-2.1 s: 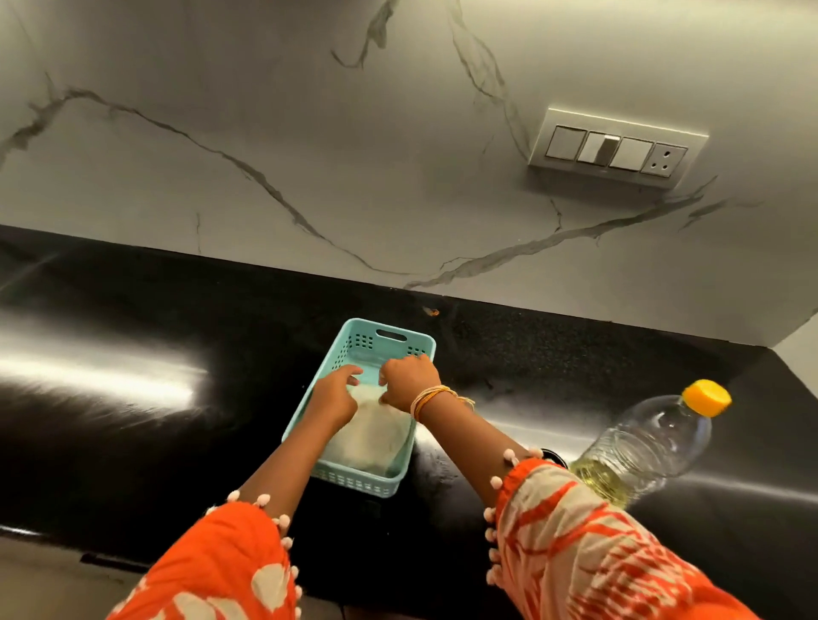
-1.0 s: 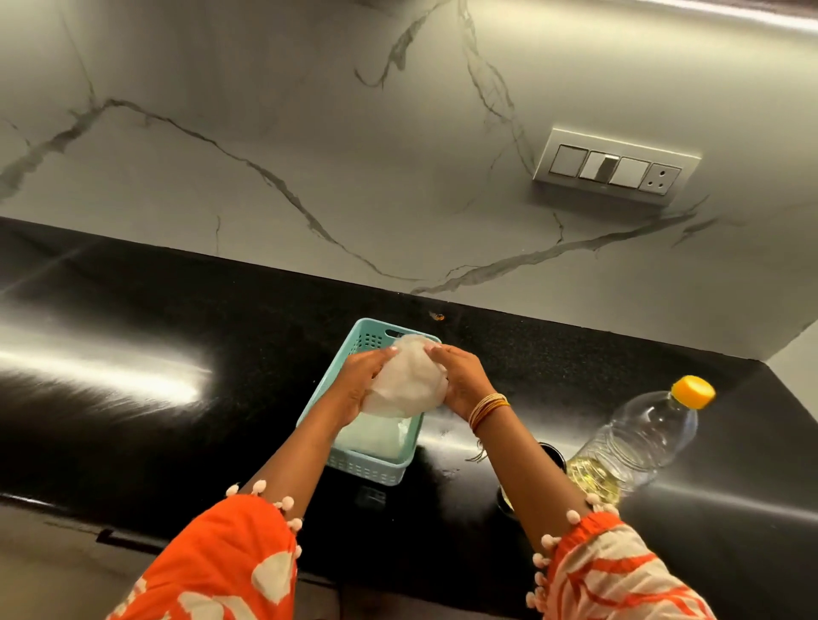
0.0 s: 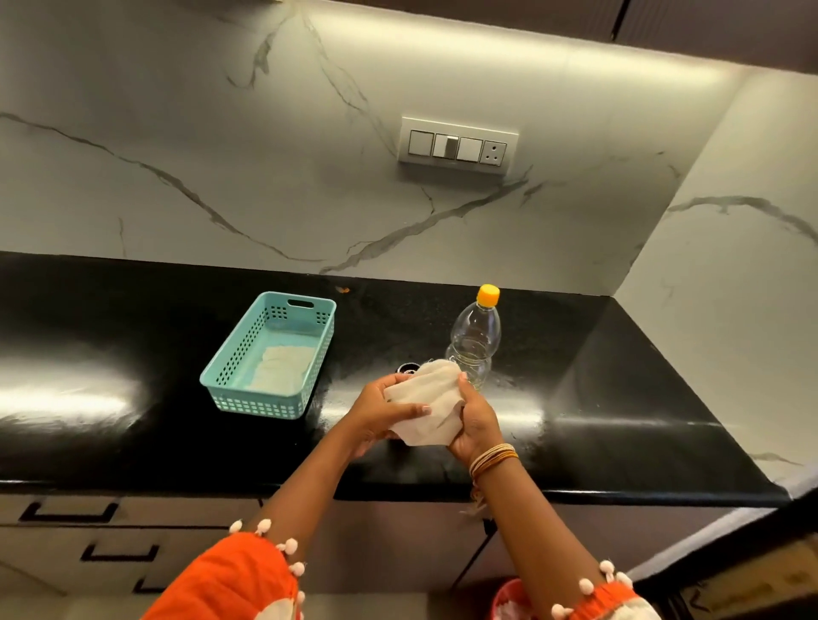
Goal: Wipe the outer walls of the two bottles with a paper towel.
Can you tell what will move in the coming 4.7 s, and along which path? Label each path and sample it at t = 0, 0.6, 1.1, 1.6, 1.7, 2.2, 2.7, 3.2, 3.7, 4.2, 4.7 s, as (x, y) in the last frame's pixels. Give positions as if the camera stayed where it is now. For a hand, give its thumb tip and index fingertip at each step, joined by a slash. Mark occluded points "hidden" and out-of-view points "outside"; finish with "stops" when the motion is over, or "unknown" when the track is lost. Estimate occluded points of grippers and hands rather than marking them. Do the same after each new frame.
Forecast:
white paper towel: (429, 403) (413, 367) (375, 342) (367, 338) (366, 340) (357, 342) (406, 350) (468, 407) (438, 374) (386, 307) (379, 292)
white paper towel: hidden hidden hidden (275, 346) (277, 349) (285, 368) stops
small glass bottle with black cap: (409, 378) (409, 378) (409, 378) (409, 378) (409, 378) (409, 378) (409, 378) (410, 394) (407, 373) (378, 349) (371, 333)
left hand: (429, 408)/(422, 383) (397, 369)/(398, 339) (324, 330)/(324, 318) (267, 325)/(267, 325) (273, 332)/(271, 331) (270, 344)/(278, 320) (367, 365)/(379, 342) (423, 410)/(404, 378) (430, 369)/(415, 370) (376, 307)/(407, 321) (361, 301)/(391, 307)
right hand: (455, 374)/(439, 379) (432, 344)/(417, 348) (410, 323)/(406, 327) (384, 316)/(374, 320) (382, 317)/(373, 322) (366, 322)/(369, 326) (417, 337)/(419, 334) (481, 395)/(478, 389) (449, 359)/(444, 348) (386, 340)/(381, 310) (377, 322)/(383, 290)

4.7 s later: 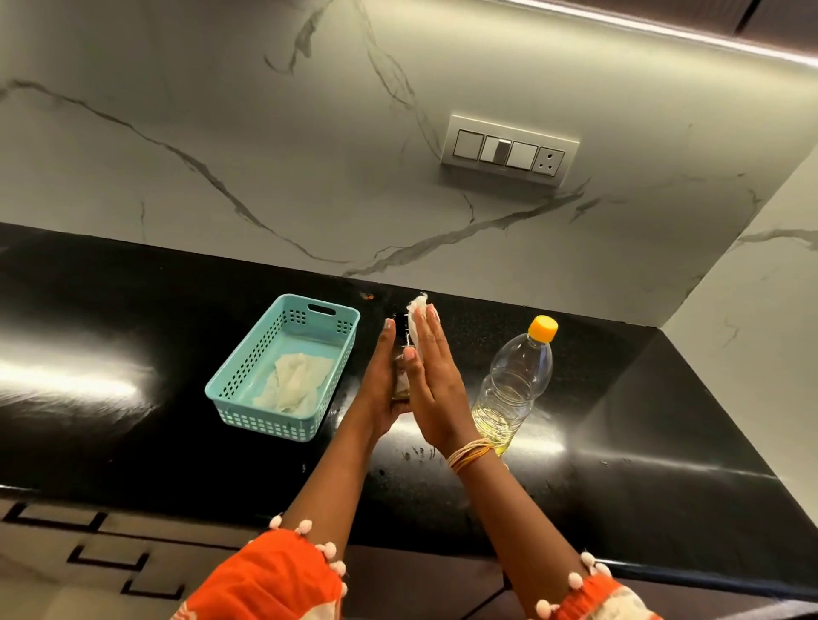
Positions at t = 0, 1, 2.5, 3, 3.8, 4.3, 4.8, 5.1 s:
white paper towel: (415, 317) (401, 365) (420, 338) (430, 320) (429, 334) (425, 327) (429, 340) (401, 374)
left hand: (392, 324)/(425, 332) (382, 329)/(418, 345) (391, 326)/(427, 351) (400, 332)/(430, 351) (403, 328)/(435, 350) (395, 326)/(434, 345) (412, 338)/(434, 350) (411, 334)/(426, 344)
right hand: (410, 353)/(420, 314) (401, 366)/(398, 347) (435, 347)/(430, 332) (440, 334)/(439, 317) (436, 358)/(432, 334) (441, 340)/(435, 319) (438, 351)/(435, 332) (417, 394)/(409, 366)

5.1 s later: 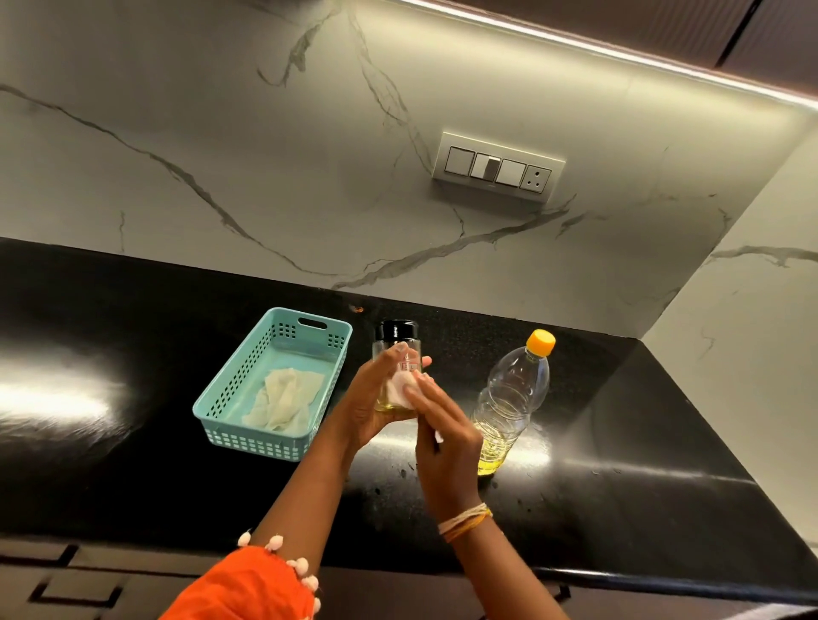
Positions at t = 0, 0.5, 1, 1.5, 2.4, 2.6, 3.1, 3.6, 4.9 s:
white paper towel: (403, 389) (432, 362) (432, 401) (433, 397) (435, 430) (453, 413) (445, 456) (463, 458) (557, 353)
small glass bottle with black cap: (397, 366) (403, 365) (424, 376) (418, 373) (419, 372) (423, 380) (425, 414) (439, 421) (458, 417)
clear plastic oil bottle with yellow cap: (509, 404) (509, 404) (509, 404) (509, 404) (509, 404) (509, 404) (509, 404) (509, 404) (528, 395)
left hand: (414, 349)/(426, 358) (416, 347)/(437, 349) (442, 370)/(439, 364) (435, 361)/(428, 359) (435, 374)/(427, 358) (440, 385)/(429, 365) (447, 429)/(428, 396) (455, 447)/(439, 405) (540, 413)/(515, 384)
right hand: (419, 409)/(412, 381) (430, 380)/(419, 364) (441, 386)/(421, 382) (434, 403)/(423, 391) (435, 425)/(420, 428) (446, 417)/(440, 416) (444, 456)/(441, 452) (462, 463)/(459, 458) (551, 363)/(561, 344)

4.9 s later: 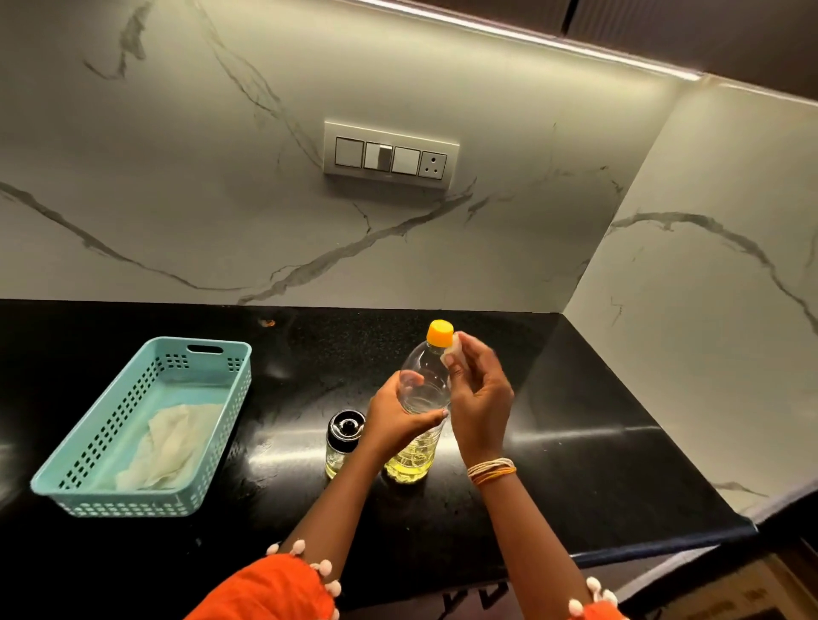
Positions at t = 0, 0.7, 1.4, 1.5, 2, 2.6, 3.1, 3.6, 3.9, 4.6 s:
white paper towel: (454, 350) (446, 327) (432, 366) (435, 370) (442, 343) (444, 344) (439, 339) (421, 341) (459, 320) (375, 355)
clear plastic oil bottle with yellow cap: (423, 403) (423, 405) (416, 426) (416, 430) (407, 432) (405, 434) (411, 458) (413, 439) (405, 425) (385, 427)
left hand: (449, 414)/(424, 386) (453, 389)/(435, 375) (441, 411)/(441, 388) (444, 417)/(443, 394) (437, 413)/(430, 401) (435, 414)/(428, 401) (434, 444)/(454, 419) (436, 431)/(454, 394) (435, 409)/(444, 394) (426, 384)/(418, 381)
right hand: (449, 362)/(457, 340) (441, 356)/(438, 330) (442, 356)/(420, 366) (443, 357)/(421, 366) (454, 353)/(440, 323) (451, 351)/(435, 336) (432, 322)/(417, 328) (427, 340)/(408, 336) (472, 334)/(456, 318) (393, 406)/(365, 383)

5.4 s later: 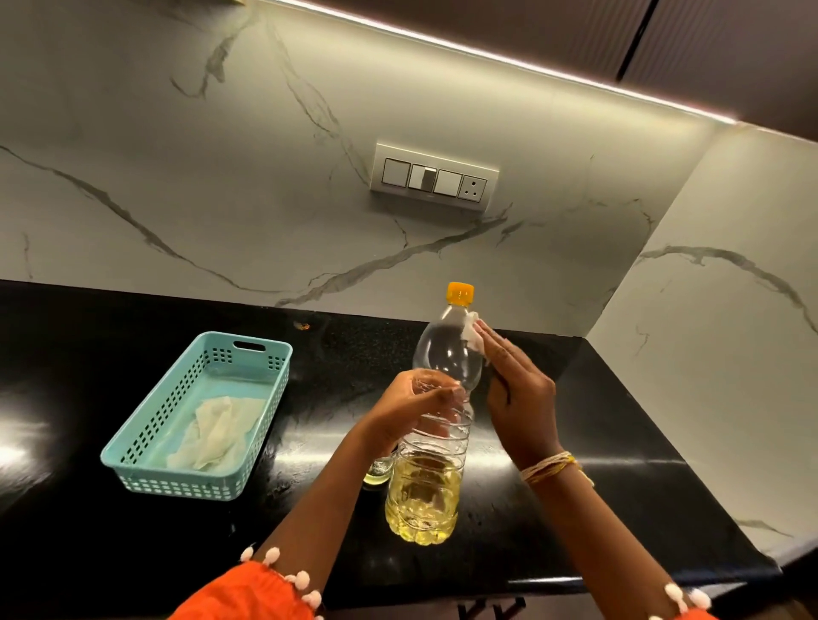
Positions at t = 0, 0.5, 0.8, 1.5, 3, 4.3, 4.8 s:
white paper towel: (473, 334) (455, 387) (440, 415) (441, 399) (404, 464) (425, 461) hidden
clear plastic oil bottle with yellow cap: (437, 417) (427, 407) (409, 392) (404, 377) (398, 383) (404, 373) (398, 366)
left hand: (468, 397)/(463, 392) (452, 389)/(457, 379) (429, 374)/(432, 371) (422, 365)/(429, 362) (409, 358)/(425, 358) (433, 364)/(422, 343) (423, 362)/(412, 341)
right hand: (484, 366)/(484, 331) (460, 400)/(449, 387) (444, 460)/(439, 425) (397, 449)/(438, 393) (402, 469)/(375, 440) (440, 419)/(382, 436) (460, 437)/(434, 420)

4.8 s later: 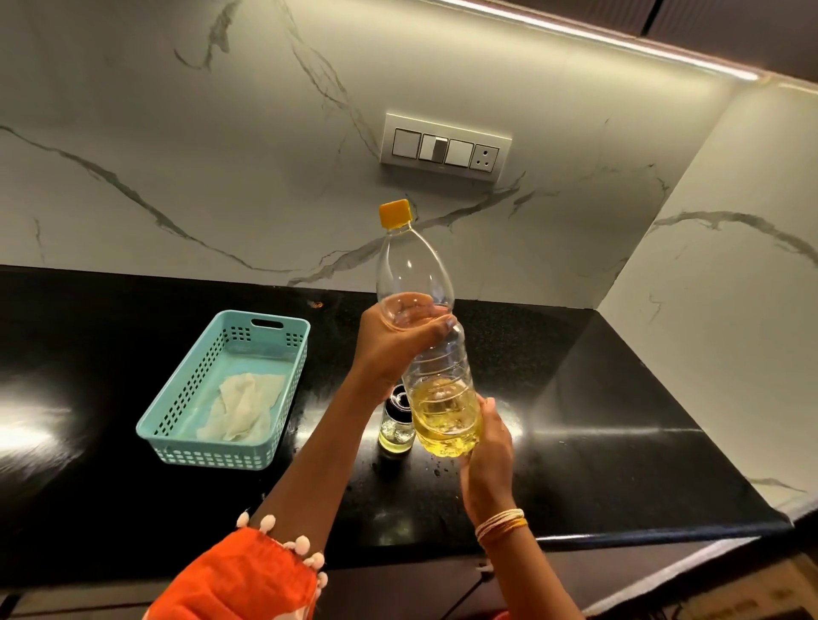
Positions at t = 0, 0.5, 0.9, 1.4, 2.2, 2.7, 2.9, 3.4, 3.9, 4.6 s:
white paper towel: hidden hidden hidden (455, 422) (470, 464) (468, 461) (465, 451) (497, 460) (479, 391) (476, 458)
clear plastic oil bottle with yellow cap: (424, 332) (425, 333) (426, 324) (444, 329) (423, 323) (421, 320) (433, 323) (449, 332) (467, 371) (467, 390)
left hand: (449, 327)/(437, 308) (457, 338)/(443, 312) (465, 309)/(444, 321) (475, 327)/(473, 310) (453, 331)/(443, 308) (448, 328)/(438, 307) (458, 332)/(450, 310) (478, 345)/(465, 324) (490, 392)/(467, 347) (430, 405)/(427, 367)
right hand: (485, 400)/(458, 386) (410, 450)/(431, 395) (410, 422)/(457, 380) (461, 407)/(422, 390) (470, 415)/(437, 423) (462, 423)/(442, 422) (466, 409)/(433, 409) (469, 419)/(475, 412) (438, 402)/(465, 380) (440, 420)/(479, 394)

